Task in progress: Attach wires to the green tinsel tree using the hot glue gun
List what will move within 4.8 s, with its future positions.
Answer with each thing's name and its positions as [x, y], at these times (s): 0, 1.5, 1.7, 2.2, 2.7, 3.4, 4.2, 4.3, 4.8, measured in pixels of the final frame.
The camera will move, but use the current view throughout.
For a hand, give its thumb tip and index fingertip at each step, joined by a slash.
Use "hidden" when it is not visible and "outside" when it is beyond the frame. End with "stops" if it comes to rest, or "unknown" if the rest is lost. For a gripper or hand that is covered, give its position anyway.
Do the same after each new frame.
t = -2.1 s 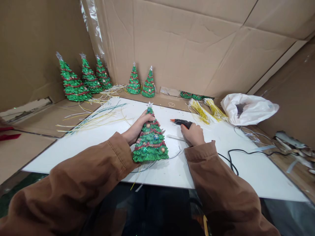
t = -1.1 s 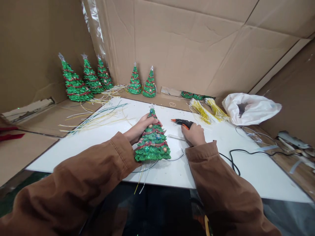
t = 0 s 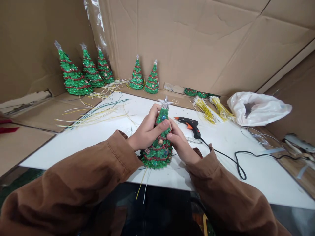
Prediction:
green decorated miniature Christmas tree: [159, 142] [156, 141] [156, 141] [157, 142] [156, 140] [154, 136] stops
white craft knife: [190, 139] [212, 121] [210, 127] [209, 133] [204, 137] [184, 93] [174, 87] stops
left hand: [172, 122]/[167, 117] [165, 120]/[166, 115] [166, 121]/[165, 117] [166, 121]/[166, 117] [166, 117]/[166, 115] [161, 108]/[164, 107] [160, 113]/[166, 115] [163, 119]/[166, 115] [168, 119]/[167, 113]
right hand: [166, 134]/[160, 116] [239, 114]/[229, 119] [236, 122]/[228, 137] [226, 132]/[216, 146] [215, 137]/[211, 153] [183, 86]/[181, 105] [171, 76]/[169, 93] [170, 75]/[168, 93] [171, 72]/[170, 93]

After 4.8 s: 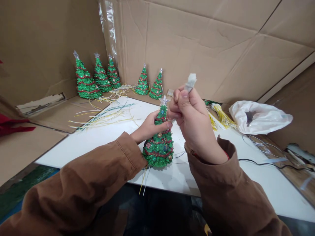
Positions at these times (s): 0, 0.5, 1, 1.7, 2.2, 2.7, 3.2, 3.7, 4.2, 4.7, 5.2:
white craft knife: [184, 97] [182, 97] [181, 101] [173, 104] [173, 103] [173, 103] [172, 102] [171, 101] [172, 102] [172, 101] [173, 104]
left hand: [174, 124]/[172, 119] [175, 126]/[173, 119] [175, 127]/[171, 120] [174, 123]/[168, 124] stops
right hand: [181, 86]/[178, 102] [178, 87]/[175, 101] [181, 92]/[171, 96] [166, 142]/[168, 145] [167, 142]/[164, 148] [171, 147]/[171, 153] [168, 144]/[164, 147] [165, 224]/[176, 235] unknown

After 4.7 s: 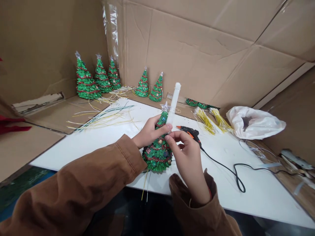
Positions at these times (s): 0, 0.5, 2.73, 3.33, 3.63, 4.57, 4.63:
green decorated miniature Christmas tree: [159, 144] [159, 144] [159, 145] [159, 144] [157, 140] [161, 132] [160, 134]
white craft knife: [173, 106] [174, 108] [175, 110] [186, 118] [175, 146] hidden hidden
left hand: [173, 126]/[167, 128] [174, 127]/[168, 128] [175, 129]/[169, 130] [173, 126]/[169, 128] [165, 119]/[165, 121] [161, 110]/[166, 112] [162, 111]/[167, 115]
right hand: [168, 136]/[167, 139] [184, 139]/[182, 144] [179, 201]/[167, 185] [183, 118]/[183, 126] [171, 146]/[178, 148] [153, 142]/[167, 126] [152, 143]/[167, 127]

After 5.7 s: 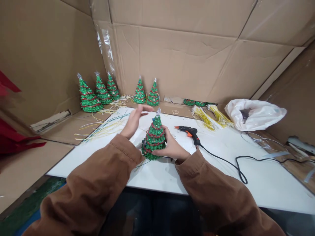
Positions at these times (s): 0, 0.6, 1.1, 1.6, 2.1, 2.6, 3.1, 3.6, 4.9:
yellow and white wire lead: hidden hidden hidden [113, 109] [162, 133] [159, 130] [166, 134] [165, 134] [178, 134]
left hand: [144, 108]/[151, 113] [123, 120]/[123, 119] [123, 116]/[121, 115] [116, 106]/[116, 106] [151, 129]/[150, 132] [150, 128]/[152, 130] [166, 135]/[166, 134] [165, 140]/[164, 140] [168, 136]/[163, 135]
right hand: [152, 154]/[157, 126] [159, 137]/[159, 124] [158, 135]/[160, 124] [161, 133]/[162, 124] [174, 142]/[169, 143] [174, 134]/[171, 139] [169, 137]/[166, 142] [167, 139]/[168, 147] [170, 136]/[165, 131]

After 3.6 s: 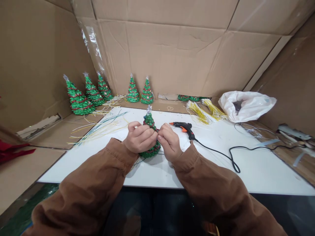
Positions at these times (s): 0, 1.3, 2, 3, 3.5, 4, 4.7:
yellow and white wire lead: [157, 132] [170, 131] [179, 125] [178, 126] [186, 136] [178, 128] [192, 148]
left hand: [157, 137]/[157, 138] [160, 134]/[156, 133] [159, 130]/[155, 131] [153, 120]/[156, 126] [152, 120]/[155, 127] [150, 119]/[155, 127] [149, 115]/[155, 126]
right hand: [159, 137]/[160, 144] [162, 133]/[157, 129] [164, 126]/[162, 125] [160, 131]/[158, 133] [159, 133]/[157, 134] [161, 132]/[158, 134] [162, 133]/[158, 137]

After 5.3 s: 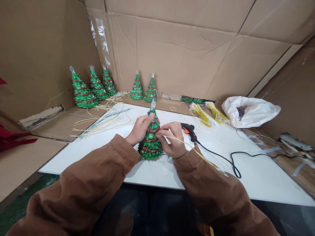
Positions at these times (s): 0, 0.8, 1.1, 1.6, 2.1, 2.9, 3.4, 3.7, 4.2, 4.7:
yellow and white wire lead: [191, 147] [181, 136] [183, 136] [168, 133] [166, 131] [161, 133] [156, 134] [156, 127] [156, 120] hidden
right hand: [160, 136]/[157, 136] [159, 136]/[155, 135] [159, 135]/[158, 134] [157, 135]/[157, 127] [155, 136]/[156, 128] [158, 135]/[156, 134] [156, 135]/[152, 134] [157, 130]/[154, 133] [154, 123]/[158, 107] [153, 122]/[154, 108]

